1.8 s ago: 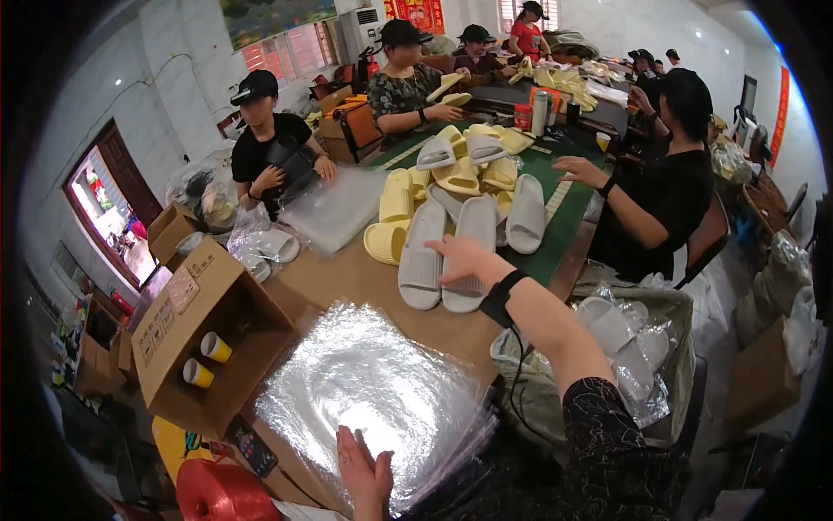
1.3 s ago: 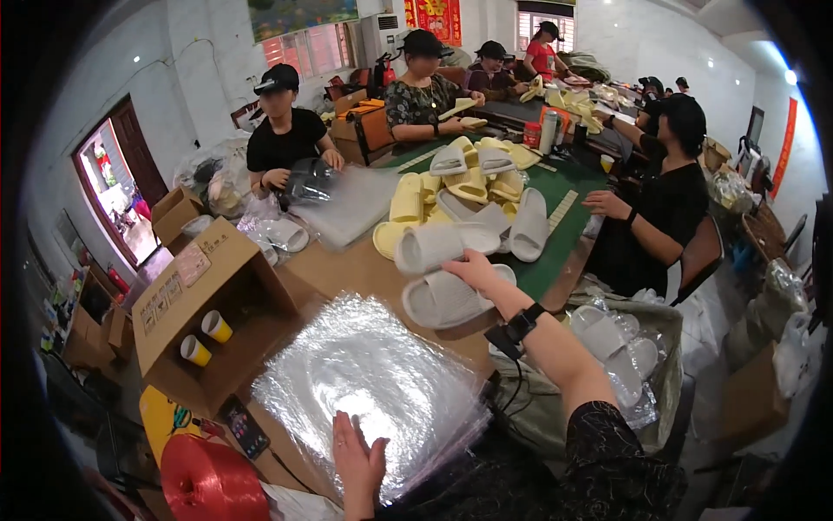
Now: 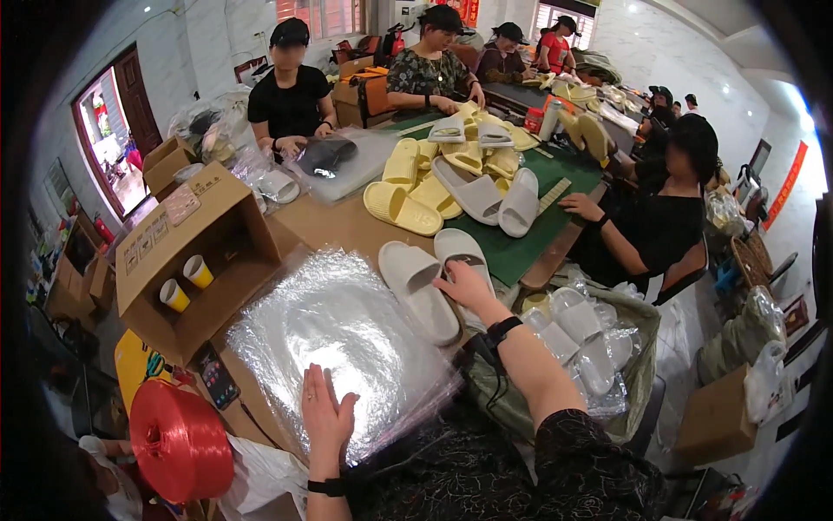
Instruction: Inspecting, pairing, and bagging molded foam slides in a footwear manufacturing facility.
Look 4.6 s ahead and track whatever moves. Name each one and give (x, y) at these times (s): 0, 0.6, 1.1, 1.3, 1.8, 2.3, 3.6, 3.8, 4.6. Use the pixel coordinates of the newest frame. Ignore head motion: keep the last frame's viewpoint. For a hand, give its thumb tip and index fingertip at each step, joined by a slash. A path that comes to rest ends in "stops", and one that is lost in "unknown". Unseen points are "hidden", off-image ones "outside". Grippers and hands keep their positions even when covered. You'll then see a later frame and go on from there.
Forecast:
pair of light grey foam slides: (439, 283) (441, 279) (439, 280) (438, 280) (441, 276) (357, 359) (425, 311) (423, 311) (470, 319)
left hand: (353, 397)/(317, 367) (350, 397)/(317, 367) (350, 400)/(315, 368) (350, 399)/(313, 369) (350, 397)/(316, 367) (350, 398)/(337, 378) (366, 419)/(326, 375) (365, 418)/(331, 376) (378, 425)/(356, 390)
right hand: (432, 283)/(450, 274) (433, 274)/(447, 270) (433, 275)/(447, 273) (432, 275)/(445, 273) (443, 267)/(452, 271) (358, 358)/(367, 351) (418, 307)/(429, 309) (419, 306)/(429, 309) (492, 328)/(493, 321)

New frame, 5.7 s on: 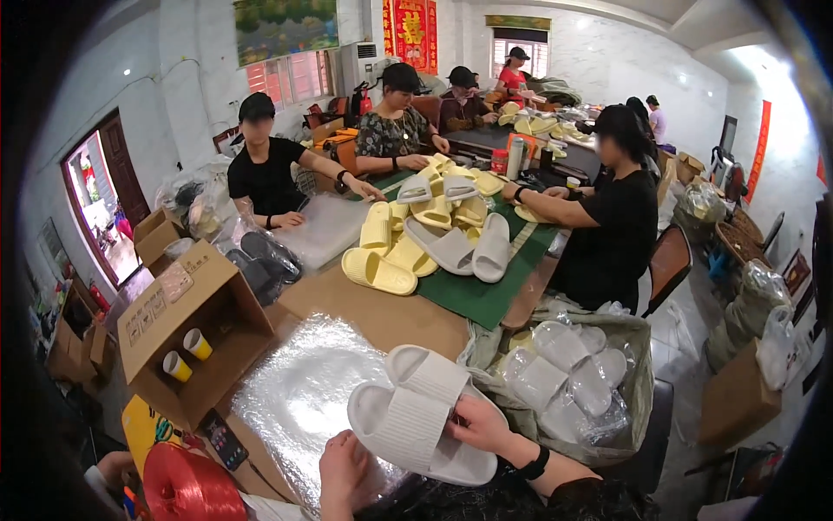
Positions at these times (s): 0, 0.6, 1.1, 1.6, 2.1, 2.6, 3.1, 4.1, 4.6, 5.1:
pair of light grey foam slides: (423, 417) (425, 444) (434, 441) (367, 397) (366, 394) (364, 389) (356, 392) (595, 334) (587, 362) (575, 360)
clear plastic bag: (319, 410) (321, 403) (324, 409) (359, 409) (367, 406) (359, 404) (351, 405) (593, 327) (587, 362) (576, 359)
left hand: (368, 456)/(360, 436) (355, 433)/(354, 425) (376, 436)/(377, 426) (387, 464)/(394, 453) (383, 476)/(388, 467) (384, 472)/(383, 460) (334, 449)/(318, 430) (337, 454)/(312, 433) stops
right hand: (445, 423)/(444, 409) (456, 444)/(453, 432) (434, 449)/(447, 442) (366, 406)/(374, 400) (359, 395)/(369, 390) (358, 402)/(363, 386) (380, 384)/(391, 381) (601, 327)/(605, 332) (597, 343)/(603, 343) (470, 269)/(477, 249)

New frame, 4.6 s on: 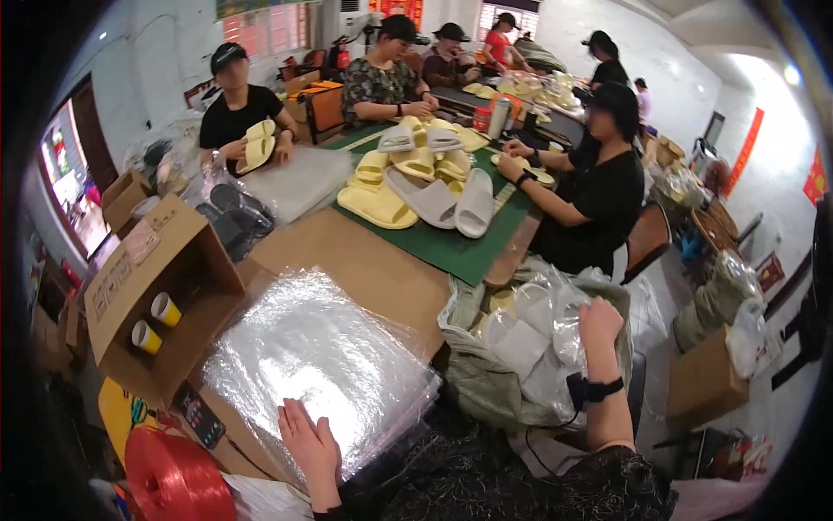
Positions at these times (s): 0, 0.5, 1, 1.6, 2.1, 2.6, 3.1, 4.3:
pair of light grey foam slides: (449, 201) (449, 201) (441, 200) (416, 208) (342, 307) (332, 330) (327, 327) (338, 351)
right hand: (581, 307)/(587, 307) (452, 223)/(461, 204) (434, 217)/(436, 179) (423, 216)/(431, 198) (351, 284)/(348, 289) (334, 339)/(335, 306) (324, 330)/(330, 322) (332, 353)/(341, 343)

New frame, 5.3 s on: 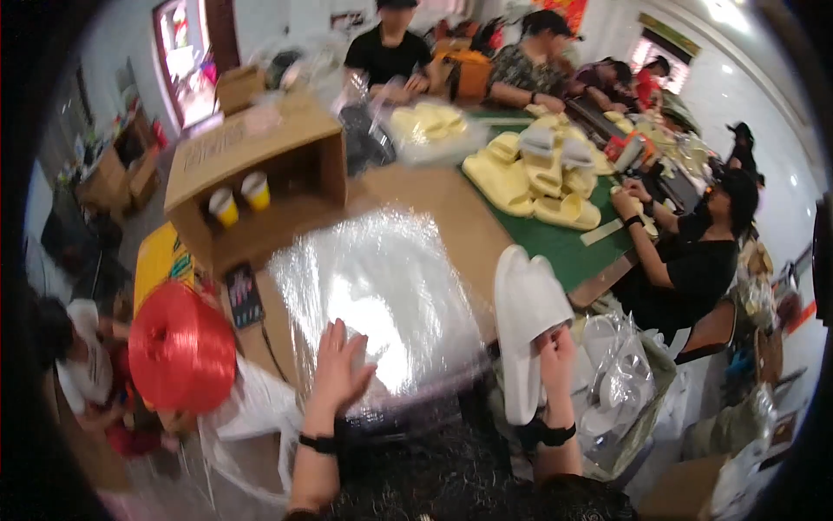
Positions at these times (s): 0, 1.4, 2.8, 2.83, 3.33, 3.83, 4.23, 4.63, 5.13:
pair of light grey foam slides: (531, 323) (520, 332) (463, 385) (464, 386) (452, 363) (402, 271) (390, 284) (393, 282) (382, 282)
left hand: (373, 367)/(362, 335) (392, 342)/(399, 336) (397, 330)/(399, 326) (395, 327)/(398, 324) (433, 357)/(436, 350) (432, 381)/(438, 372) (398, 348)/(394, 337) (403, 282)/(382, 291) (397, 286)/(383, 288)
right hand: (541, 332)/(541, 327) (532, 348)/(535, 339) (486, 390)/(478, 376) (484, 392)/(476, 379) (458, 364)/(471, 366) (407, 279)/(418, 280) (422, 334)/(416, 306) (470, 283)/(464, 274) (424, 349)/(415, 335)

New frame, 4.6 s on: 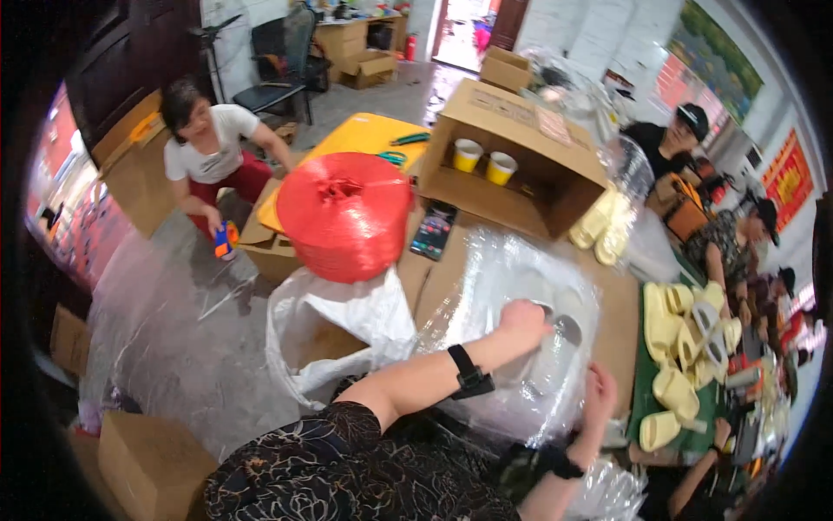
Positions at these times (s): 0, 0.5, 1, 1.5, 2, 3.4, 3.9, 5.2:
pair of light grey foam slides: (547, 326) (533, 318) (535, 322) (409, 269) (297, 393) hidden hidden hidden
clear plastic bag: (527, 339) (518, 336) (522, 338) (401, 282) (287, 407) hidden hidden hidden
stack of clear plastic bags: (514, 326) (514, 326) (507, 330) (517, 346) (515, 332) (514, 325) (516, 329) (504, 338)
left hand: (554, 332)/(532, 325) (541, 330)/(529, 323) (539, 321)/(531, 316) (349, 291)/(349, 274) (291, 371)/(291, 373) (335, 402)/(335, 402) (321, 345)/(320, 348) (356, 374)/(355, 369)
right hand: (592, 373)/(593, 364) (522, 390)/(526, 375) (562, 368)/(573, 356) (559, 370)/(574, 357) (559, 368)/(573, 355) (562, 363)/(576, 354) (561, 361)/(569, 358) (552, 372)/(565, 359)

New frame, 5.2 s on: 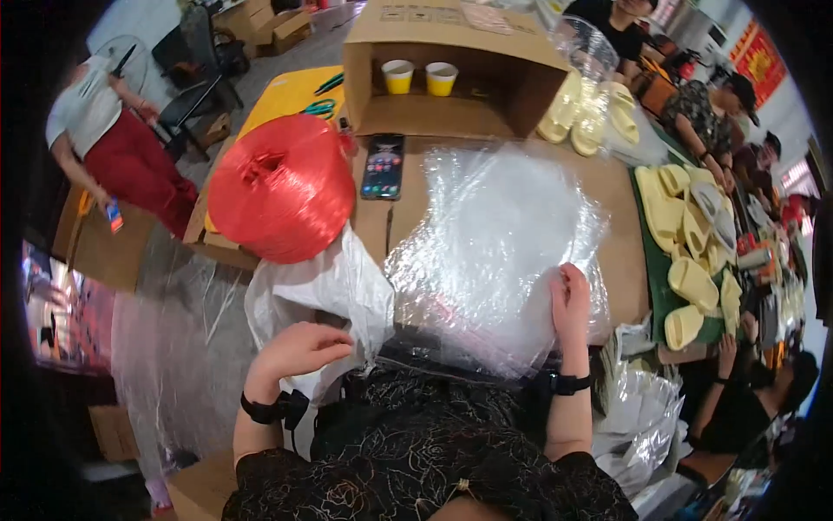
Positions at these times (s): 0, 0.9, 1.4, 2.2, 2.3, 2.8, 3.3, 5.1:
stack of clear plastic bags: (497, 258) (515, 264) (510, 252) (512, 243) stops
pair of yellow foam slides: (690, 302) (690, 302) (690, 302) (686, 304) (674, 284) (686, 302) (661, 253) (537, 251)
left hand: (349, 352)/(349, 344) (469, 299)/(439, 255) (452, 247)/(433, 209) (466, 291)/(473, 260) (460, 288)/(465, 257) (478, 293)/(482, 260) stops
right hand: (559, 284)/(569, 266) (574, 229)/(583, 212) (561, 266)/(585, 249) (683, 308)/(704, 315) (679, 290)/(698, 294) (680, 239)/(683, 227) (683, 245)/(675, 235) (539, 254)/(550, 257)

